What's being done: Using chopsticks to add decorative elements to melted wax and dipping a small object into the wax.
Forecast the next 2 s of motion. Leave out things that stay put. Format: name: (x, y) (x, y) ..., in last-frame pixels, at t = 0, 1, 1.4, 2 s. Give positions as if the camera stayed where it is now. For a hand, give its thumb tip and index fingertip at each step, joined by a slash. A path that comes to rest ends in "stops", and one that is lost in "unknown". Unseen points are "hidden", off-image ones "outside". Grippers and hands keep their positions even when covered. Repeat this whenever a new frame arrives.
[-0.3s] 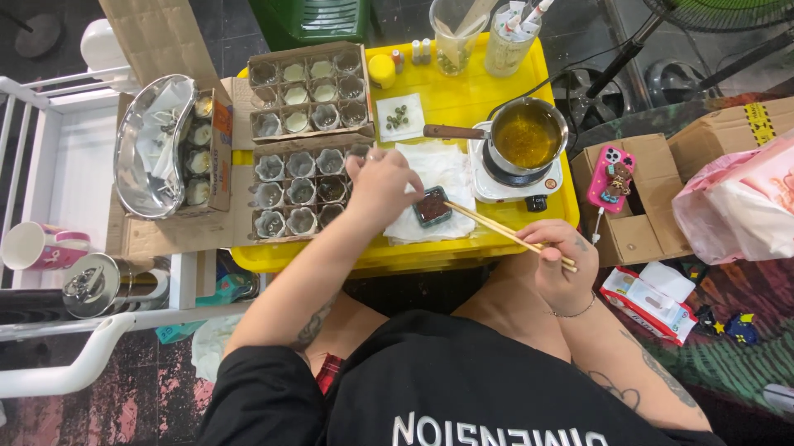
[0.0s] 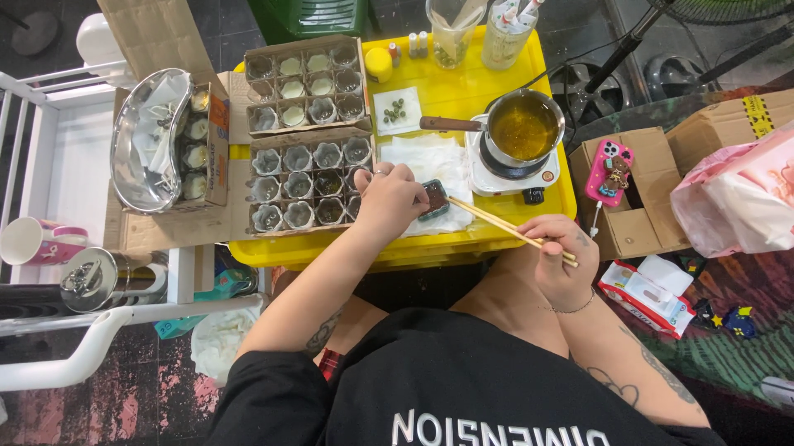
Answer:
left hand: (422, 209)/(422, 206) (385, 174)/(400, 172) (374, 112)/(376, 111) (386, 114)/(388, 115)

